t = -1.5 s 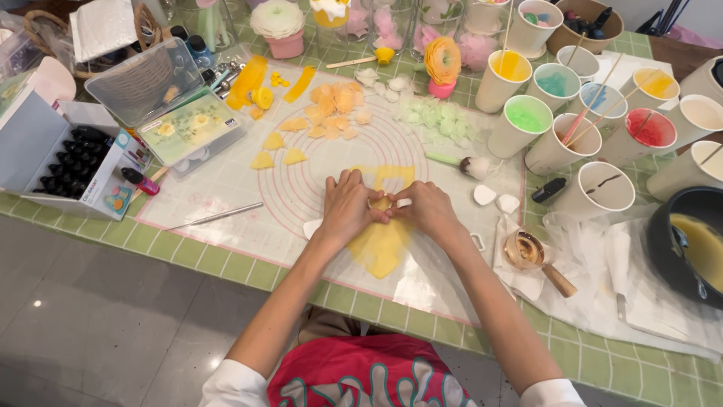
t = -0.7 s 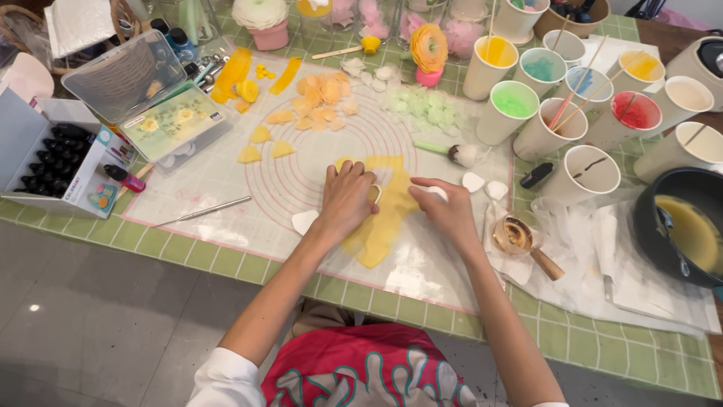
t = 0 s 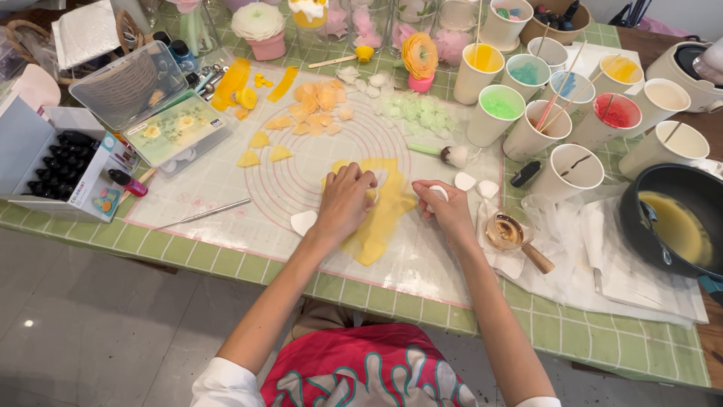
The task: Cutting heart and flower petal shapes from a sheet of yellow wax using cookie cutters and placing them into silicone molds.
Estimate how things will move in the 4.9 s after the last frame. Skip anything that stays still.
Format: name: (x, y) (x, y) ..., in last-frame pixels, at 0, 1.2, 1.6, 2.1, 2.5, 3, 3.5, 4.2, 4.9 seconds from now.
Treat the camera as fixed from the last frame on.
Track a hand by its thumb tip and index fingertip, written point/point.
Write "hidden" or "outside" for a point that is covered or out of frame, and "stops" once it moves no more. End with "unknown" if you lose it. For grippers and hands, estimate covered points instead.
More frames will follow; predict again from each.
white heart-shaped cookie cutter: (373, 193) (391, 191) (392, 193) (394, 196) (393, 196) (392, 196) (392, 198) stops
white silicone petal mold, bottom half: (438, 193) (416, 195) (417, 197) (416, 200) (411, 200) (409, 201) (432, 205) (430, 215) (431, 214)
left hand: (367, 204)/(371, 187) (384, 175)/(387, 173) (374, 190)/(383, 184) (381, 195)/(386, 186) (390, 207)/(383, 196) (388, 208)/(383, 196) (384, 207)/(388, 189) (393, 211)/(401, 189) (396, 195)/(398, 187)
right hand: (417, 187)/(413, 187) (392, 207)/(402, 184) (394, 208)/(403, 185) (394, 211)/(405, 191) (393, 214)/(404, 196) (393, 213)/(405, 196) (412, 207)/(417, 197) (417, 220)/(418, 216) (417, 219)/(418, 217)

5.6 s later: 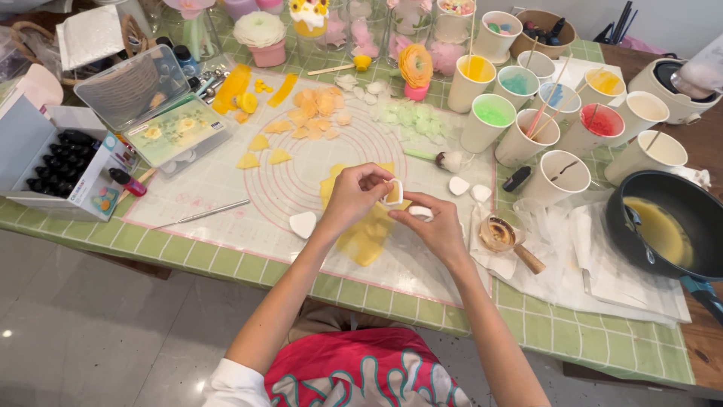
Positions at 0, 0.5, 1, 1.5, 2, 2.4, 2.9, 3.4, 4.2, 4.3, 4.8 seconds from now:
white heart-shaped cookie cutter: (391, 192) (374, 197) (266, 189) (270, 207) stops
white silicone petal mold, top half: (303, 224) (303, 224) (303, 224) (303, 224) (303, 224) (303, 224) (303, 224) (303, 224) (303, 221) (322, 211) (420, 206)
yellow wax petal: (390, 191) (379, 198) (384, 201) (392, 199) (403, 213) (409, 213) (412, 212) (410, 212) (414, 210) (415, 208) hidden
left hand: (391, 185)/(393, 181) (369, 191)/(370, 183) (279, 194)/(271, 185) (380, 192)/(381, 192) (403, 207)/(404, 201) (409, 208)/(414, 190) (412, 209)/(417, 190) (410, 205)/(411, 194) (308, 239)/(308, 209) (327, 229)/(320, 192) (425, 227)/(429, 175)
right hand: (393, 215)/(397, 192) (388, 213)/(387, 203) (390, 207)/(387, 214) (427, 198)/(403, 194) (423, 203)/(405, 195) (423, 207)/(406, 190) (427, 205)/(406, 192) (422, 207)/(406, 191) (432, 203)/(412, 192) (432, 204)/(412, 192) (442, 203)/(414, 197)

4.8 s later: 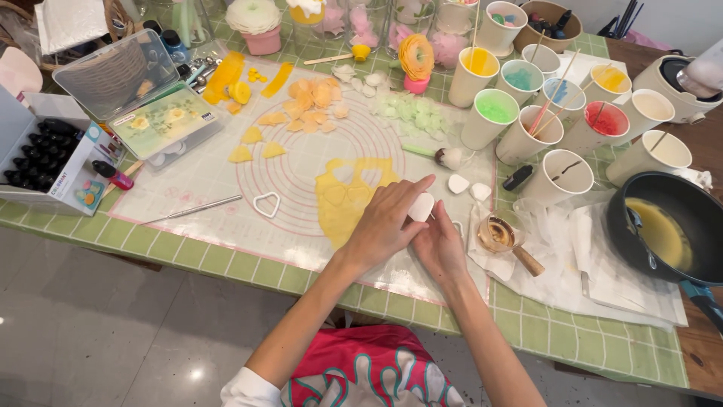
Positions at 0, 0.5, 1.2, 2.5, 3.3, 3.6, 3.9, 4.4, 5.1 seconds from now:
white silicone petal mold, bottom half: (426, 211) (427, 213) (427, 213) (426, 216) (415, 213) (410, 214) (411, 217) (410, 214) (403, 216)
white silicone petal mold, top half: (420, 207) (424, 209) (426, 209) (425, 213) (418, 212) (405, 209) (401, 216) (395, 214) (290, 208)
left hand: (425, 228)/(431, 175) (424, 229)/(432, 181) (427, 206)/(423, 200) (421, 206)/(422, 207) (412, 201)/(415, 195) (417, 214)/(408, 199) (408, 210)/(404, 201) (397, 204)/(397, 194) (307, 206)/(300, 197)
right hand: (443, 203)/(414, 196) (431, 206)/(416, 192) (431, 211)/(423, 199) (430, 213)/(423, 203) (429, 210)/(412, 191) (421, 214)/(410, 193) (418, 216)/(405, 197) (422, 214)/(404, 197) (418, 220)/(403, 196)

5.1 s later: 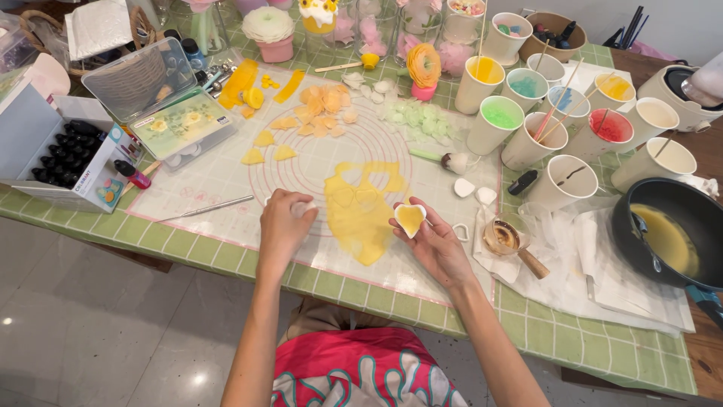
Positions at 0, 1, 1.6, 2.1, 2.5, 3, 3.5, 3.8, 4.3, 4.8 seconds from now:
white silicone petal mold, bottom half: (410, 219) (413, 227) (416, 224) (412, 226) (416, 222) (417, 224) (419, 220) (419, 216) (435, 228) (431, 232)
left hand: (316, 209)/(309, 200) (402, 216)/(399, 214) (409, 221)/(410, 210) (406, 220)/(401, 215) (410, 220)/(406, 210) (408, 217)/(406, 213) (411, 221)/(406, 214) (407, 219)/(400, 213) (399, 209)/(398, 195) (400, 202)/(401, 201)
right hand: (425, 223)/(410, 200) (419, 231)/(410, 211) (422, 226)/(412, 206) (419, 229)/(408, 204) (423, 226)/(413, 202) (425, 225)/(414, 206) (429, 220)/(414, 201) (434, 213)/(413, 199) (410, 221)/(404, 218) (405, 226)/(400, 217)

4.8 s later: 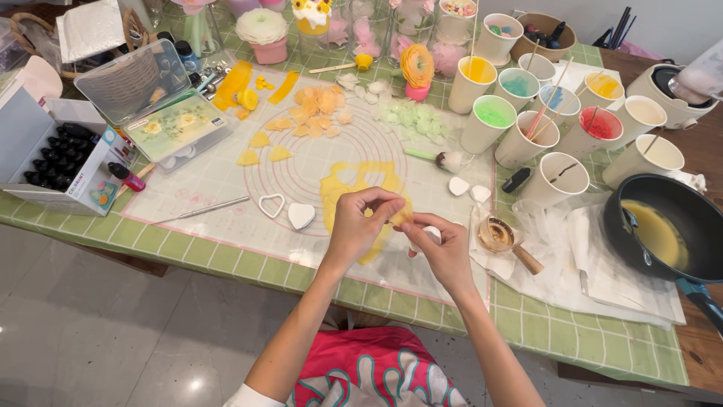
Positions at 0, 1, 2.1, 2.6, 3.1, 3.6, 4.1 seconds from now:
white heart-shaped cookie cutter: (271, 205) (271, 205) (281, 208) (276, 198) (389, 218) stops
white silicone petal mold, bottom half: (432, 233) outside hidden hidden hidden hidden hidden
left hand: (400, 203)/(401, 202) (416, 218)/(416, 212) (296, 227)/(296, 198) (288, 212)/(278, 184) (390, 235)/(394, 200) (392, 236)/(392, 201) (387, 230)/(380, 208)
right hand: (406, 227)/(400, 218) (712, 228)/outside (433, 240)/(427, 225) (432, 242)/(429, 229) (401, 235)/(403, 210) (394, 229)/(396, 211) (392, 230)/(396, 213)

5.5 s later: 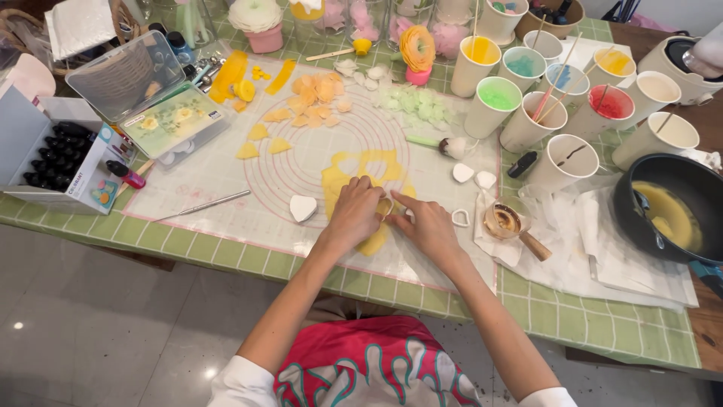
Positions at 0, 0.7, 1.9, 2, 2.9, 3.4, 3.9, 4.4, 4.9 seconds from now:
white heart-shaped cookie cutter: (384, 206) (385, 204) (416, 191) (414, 192) (394, 194) (322, 174) (268, 186) stops
white silicone petal mold, bottom half: hidden hidden (439, 216) (440, 216) (431, 207) (411, 211) (406, 212) (413, 210) (416, 209)
yellow wax petal: hidden hidden (411, 191) (410, 193) (392, 191) (383, 190) (378, 192) (411, 212) (402, 174)
left hand: (378, 218)/(383, 197) (386, 217)/(385, 196) (413, 193)/(413, 181) (414, 195)/(413, 184) (398, 190)/(401, 183) (321, 165)/(330, 161) (355, 182)/(354, 180) (407, 210)/(404, 205) (397, 175)/(396, 178)
right hand: (390, 220)/(393, 195) (389, 235)/(407, 200) (414, 210)/(424, 177) (414, 212)/(423, 179) (405, 201)/(403, 187) (395, 196)/(389, 202) (391, 197)/(384, 204) (438, 183)/(401, 176) (426, 194)/(410, 175)

